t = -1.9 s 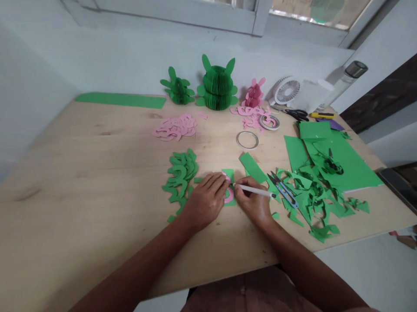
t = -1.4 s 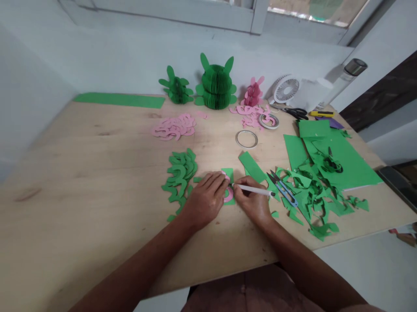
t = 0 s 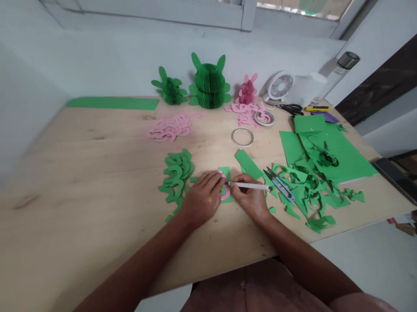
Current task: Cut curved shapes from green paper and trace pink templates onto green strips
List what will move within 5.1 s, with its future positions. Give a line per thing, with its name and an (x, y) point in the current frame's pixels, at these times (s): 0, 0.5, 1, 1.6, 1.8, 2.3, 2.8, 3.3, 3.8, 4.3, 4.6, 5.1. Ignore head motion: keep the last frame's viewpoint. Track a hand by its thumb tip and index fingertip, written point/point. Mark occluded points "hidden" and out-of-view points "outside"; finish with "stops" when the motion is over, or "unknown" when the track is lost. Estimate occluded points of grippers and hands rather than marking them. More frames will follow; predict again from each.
white pen: (251, 185) (250, 186) (249, 186) (250, 188) (250, 188) (249, 190) (249, 190) (250, 191) (258, 191) (245, 219) (244, 224) (243, 220)
right hand: (232, 184)/(232, 187) (232, 184)/(232, 187) (232, 185)/(232, 187) (232, 186)/(232, 189) (232, 186)/(232, 190) (232, 188)/(231, 190) (233, 189)/(232, 191) (234, 189)/(232, 192) (236, 187)/(234, 188) (231, 200)/(223, 194) stops

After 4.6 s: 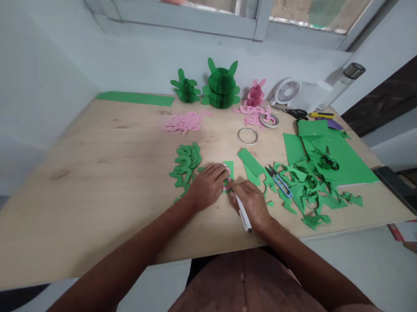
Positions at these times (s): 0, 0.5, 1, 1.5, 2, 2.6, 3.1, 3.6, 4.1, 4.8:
white pen: (243, 212) (242, 210) (242, 210) (245, 210) (254, 177) stops
right hand: (233, 191)/(226, 186) (233, 192)/(227, 187) (233, 193)/(226, 187) (234, 191)/(226, 185) (237, 175)/(237, 176) (235, 175)/(236, 179) (234, 176)/(235, 179) (235, 177)/(236, 179) stops

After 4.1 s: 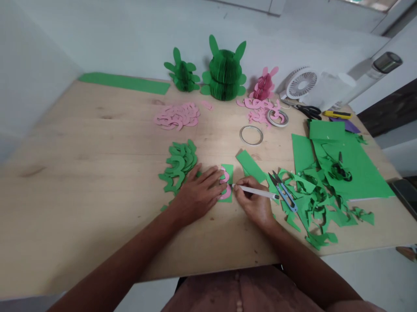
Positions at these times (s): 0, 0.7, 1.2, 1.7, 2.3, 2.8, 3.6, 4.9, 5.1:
white pen: (256, 192) (258, 191) (258, 192) (258, 194) (252, 202) (251, 201) (248, 199) (258, 194) (257, 195)
left hand: (218, 194)/(226, 188) (219, 194)/(226, 188) (219, 194)/(226, 188) (219, 194)/(226, 189) (220, 195)/(228, 186) (215, 191)/(226, 181) (216, 204)/(229, 197) (220, 207)/(232, 195) (219, 207)/(232, 195)

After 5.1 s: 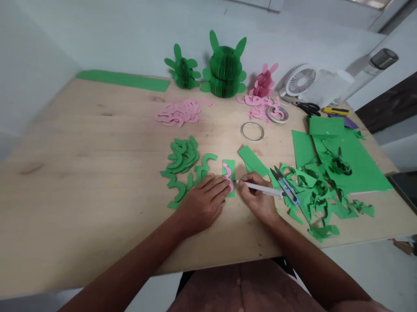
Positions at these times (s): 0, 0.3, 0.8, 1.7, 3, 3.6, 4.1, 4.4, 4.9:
white pen: (261, 188) (260, 188) (259, 189) (260, 189) (261, 188) (253, 198) (251, 197) (251, 197) (253, 199)
left hand: (223, 201)/(235, 189) (223, 200)/(235, 189) (224, 201)/(235, 189) (223, 201)/(236, 189) (225, 201)/(235, 190) (225, 203)/(236, 192) (218, 197)/(229, 191) (223, 191)/(227, 191) (224, 191)/(227, 192)
right hand: (240, 183)/(241, 186) (239, 183)/(240, 186) (239, 184)/(240, 187) (240, 185)/(242, 188) (242, 185)/(244, 189) (237, 186)/(230, 181) stops

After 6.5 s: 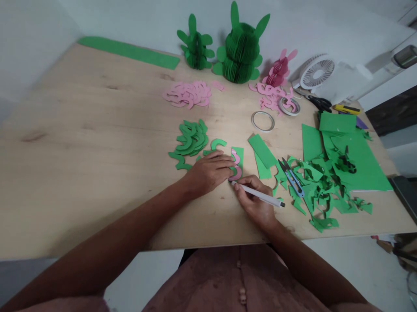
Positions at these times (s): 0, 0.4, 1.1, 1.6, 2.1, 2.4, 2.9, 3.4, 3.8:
white pen: (259, 194) (258, 194) (260, 195) (261, 195) (261, 195) (264, 196) (263, 198) (254, 202) (268, 195)
right hand: (236, 185)/(236, 187) (236, 185)/(236, 188) (238, 185)/(238, 189) (240, 185)/(239, 189) (241, 186)/(241, 189) (241, 184)/(242, 188) (243, 184)/(239, 180) (239, 186)/(232, 178) (246, 183)/(240, 179)

